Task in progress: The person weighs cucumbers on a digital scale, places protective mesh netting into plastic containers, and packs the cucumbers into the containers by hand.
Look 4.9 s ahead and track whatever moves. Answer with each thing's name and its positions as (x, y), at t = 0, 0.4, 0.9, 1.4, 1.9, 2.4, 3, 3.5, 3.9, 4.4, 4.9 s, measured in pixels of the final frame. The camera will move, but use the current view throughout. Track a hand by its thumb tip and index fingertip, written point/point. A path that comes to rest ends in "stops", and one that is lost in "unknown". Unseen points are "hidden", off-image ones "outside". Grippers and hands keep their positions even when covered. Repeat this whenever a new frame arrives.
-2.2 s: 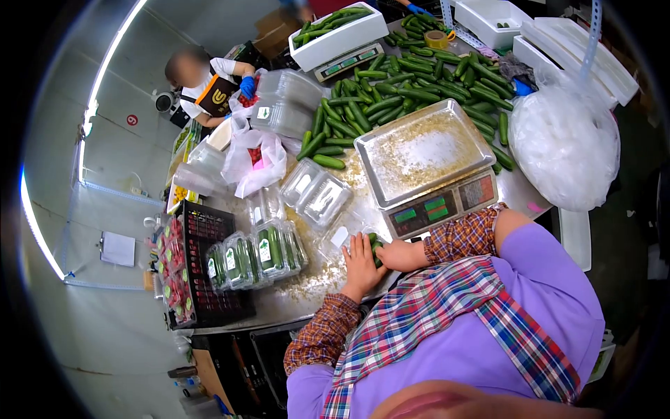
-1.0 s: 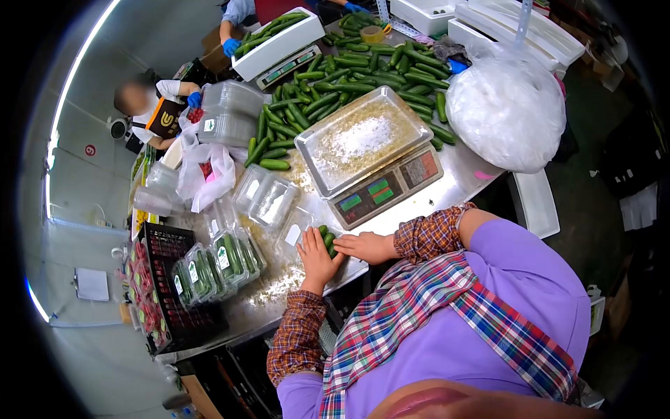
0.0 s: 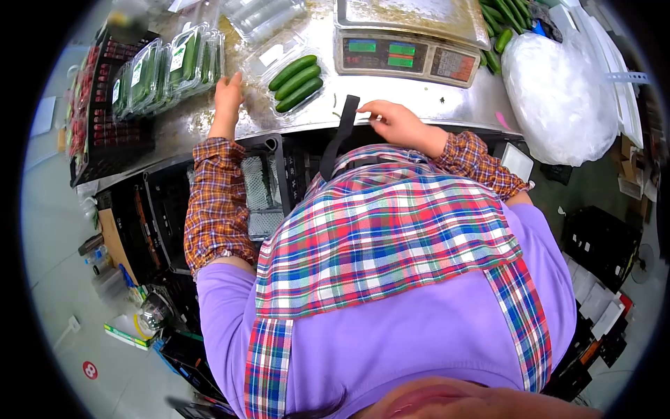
clear labeled clamshell with three cucumbers: (293, 83) (294, 81) (301, 89) (315, 89) (320, 88) (313, 88) (305, 93) (278, 86) (281, 85) (277, 84) (215, 81)
left hand: (237, 72)/(229, 78) (228, 63)/(239, 74) (251, 78)/(247, 73) (296, 123)/(295, 104) (295, 123)/(296, 102) (290, 119)/(292, 101) (286, 118)/(261, 112) (261, 116)/(258, 111) (266, 121)/(266, 118) (253, 85)/(260, 98) (204, 93)/(217, 85)
right hand: (375, 122)/(361, 113) (369, 139)/(359, 132) (359, 115)/(351, 109) (455, 77)/(466, 72) (465, 65)/(471, 60) (477, 66)/(487, 65) (344, 86)/(345, 87) (319, 84)/(322, 87) (322, 89)/(324, 88) (320, 83)/(318, 76) (283, 55)/(277, 46)

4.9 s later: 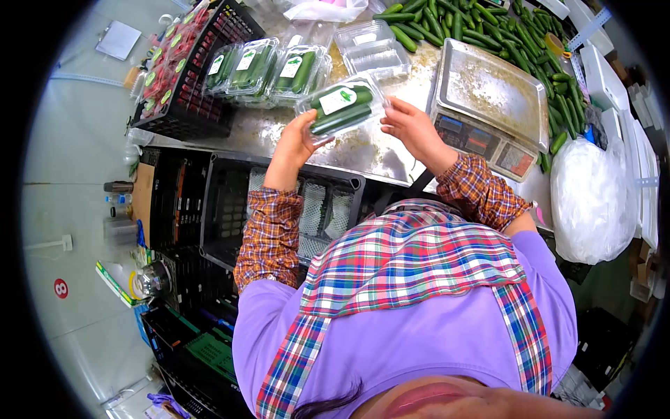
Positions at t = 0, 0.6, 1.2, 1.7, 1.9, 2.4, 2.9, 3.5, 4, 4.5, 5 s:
clear labeled clamshell with three cucumbers: (341, 108) (290, 68) (276, 59) stops
plump light green cucumber: hidden hidden hidden (393, 5) (393, 5) (393, 5) (390, 4) (476, 16) (492, 84) (496, 105) (495, 110)
left hand: (314, 110)/(323, 109) (274, 79)/(280, 85) (292, 94)/(299, 106) (396, 97)/(398, 100) (404, 84)/(405, 89) (379, 9)/(375, 9) (389, 11)/(378, 4) (452, 8)/(457, 2) (452, 30)/(451, 24) (438, 20)/(428, 16) (434, 16)/(431, 18)
right hand: (390, 109)/(384, 99) (370, 127)/(365, 124) (401, 144)/(396, 142) (480, 145)/(472, 140) (528, 131)/(522, 125) (554, 142)/(550, 137) (552, 133)/(548, 128) (530, 86)/(520, 78) (505, 89)/(502, 82) (511, 100)/(514, 86) (516, 99)/(516, 88)

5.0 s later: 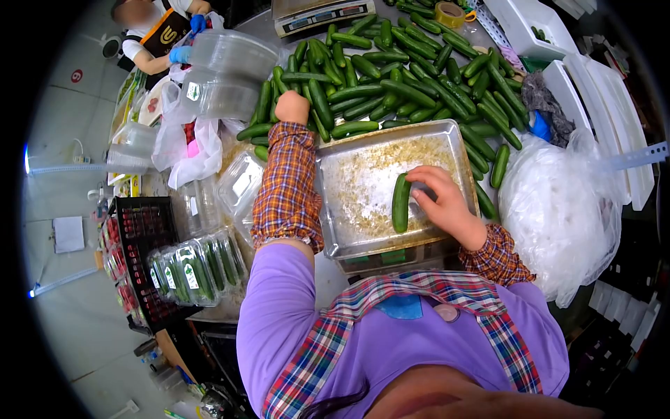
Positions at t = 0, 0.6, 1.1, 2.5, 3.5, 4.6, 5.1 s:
dark green cucumber: (285, 89) (389, 190) (407, 223) (421, 190) stops
slim dark green cucumber: hidden hidden hidden (345, 167) (376, 228) (363, 190) (291, 83)
left hand: (297, 97)/(297, 100) (353, 196)/(352, 204) (371, 232)/(369, 228) (350, 167)/(337, 152) (272, 242)/(262, 232) (356, 191)/(352, 195) (283, 98)/(294, 102)
right hand: (417, 193)/(412, 179) (396, 201)/(381, 171) (413, 244)/(398, 219) (424, 204)/(427, 177) (464, 247)/(466, 228) (482, 234)/(480, 223) (485, 201)/(483, 193)

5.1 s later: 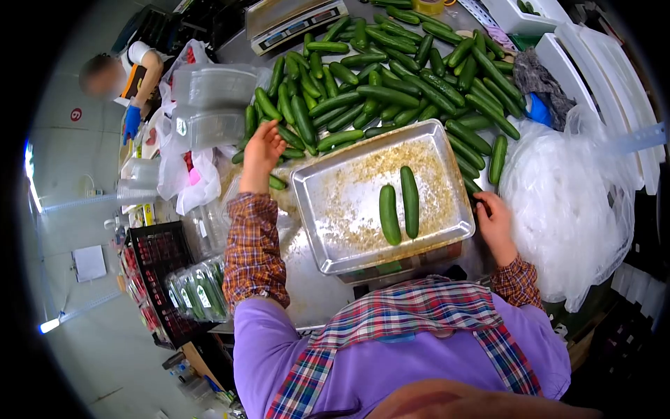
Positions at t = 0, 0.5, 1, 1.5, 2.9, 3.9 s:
long dark green cucumber: hidden (307, 84) (358, 196) (377, 228) (428, 280) (415, 305)
left hand: (263, 123)/(275, 124) (314, 85)/(304, 93) (359, 222)/(347, 221) (332, 252)/(327, 245) (398, 305)/(397, 302) (392, 319)/(385, 318)
right hand: (481, 204)/(479, 195) (487, 197)/(484, 192) (486, 211)/(481, 205) (494, 257)/(489, 252) (423, 295)/(414, 288) (415, 331)/(406, 316)

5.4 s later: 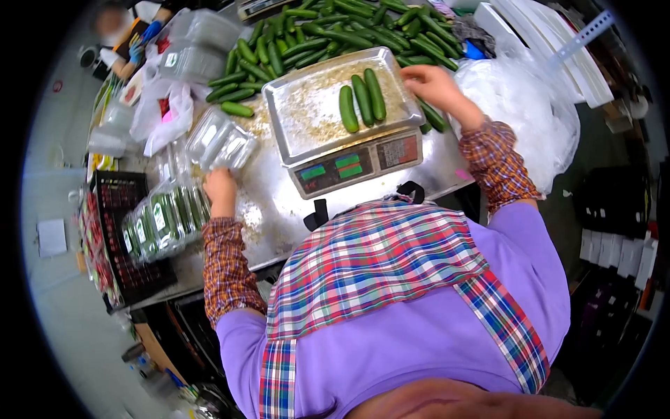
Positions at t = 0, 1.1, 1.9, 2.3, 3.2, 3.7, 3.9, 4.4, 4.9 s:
empty clear labeled clamshell: (173, 166) (175, 155) (268, 205) stops
white foam mesh netting: hidden hidden (315, 218) (333, 240) (347, 230) (343, 247) (349, 256) (321, 273) (289, 228)
left hand: (230, 173)/(227, 172) (183, 149)/(182, 150) (312, 227)/(298, 206) (326, 236)/(320, 231) (337, 257)/(340, 242) (327, 246)/(330, 242) (341, 269)/(343, 272) (253, 290)/(284, 300) (256, 240)/(255, 240)
right hand: (406, 82)/(402, 70) (536, 100)/(534, 89) (322, 214)/(314, 208) (332, 239)/(315, 227) (357, 203)/(344, 204) (327, 245)/(329, 243) (336, 254)/(339, 256) (320, 212)/(338, 232) (294, 192)/(298, 187)

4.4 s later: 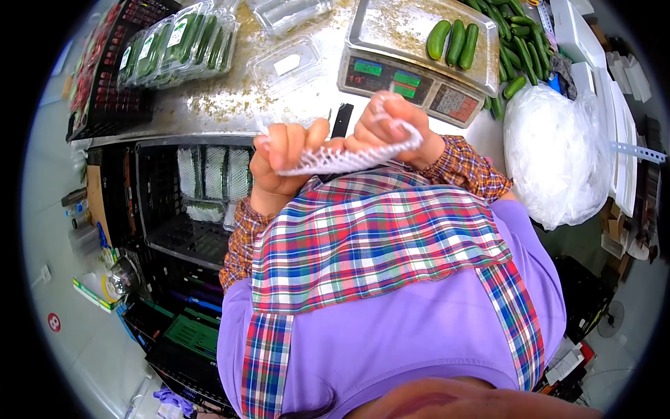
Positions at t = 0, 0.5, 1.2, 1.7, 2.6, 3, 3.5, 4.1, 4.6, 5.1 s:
plump light green cucumber: (437, 40) (437, 40) (437, 40) (437, 40) (437, 40) (437, 40) (437, 40) (436, 26) (464, 26) (384, 63)
dark green cucumber: (455, 43) (455, 43) (455, 43) (455, 43) (455, 43) (455, 43) (455, 43) (442, 20) (454, 17) (367, 58)
long dark green cucumber: (469, 46) (469, 46) (469, 46) (469, 46) (469, 46) (469, 46) (475, 53) (460, 34) (441, 14) (342, 57)
white foam mesh netting: (345, 158) (307, 110) (299, 103) (306, 103) (313, 103) (311, 104) (315, 97) (313, 98) (311, 95) (291, 98)
left hand: (249, 135)/(279, 168) (265, 103)/(263, 103) (278, 99)/(267, 99) (284, 90)/(284, 82) (304, 114)/(295, 107) (304, 112)/(293, 108) (305, 111)/(293, 109) (304, 110)/(293, 108) (301, 96)/(290, 91) (345, 80)/(348, 76)
right hand: (385, 95)/(388, 126) (337, 76)/(342, 76) (320, 83)/(318, 78) (321, 85)/(320, 80) (336, 91)/(334, 83) (480, 31)/(498, 37) (450, 25)/(479, 21) (437, 39)/(445, 14) (443, 34)/(441, 14) (369, 69)/(355, 54)

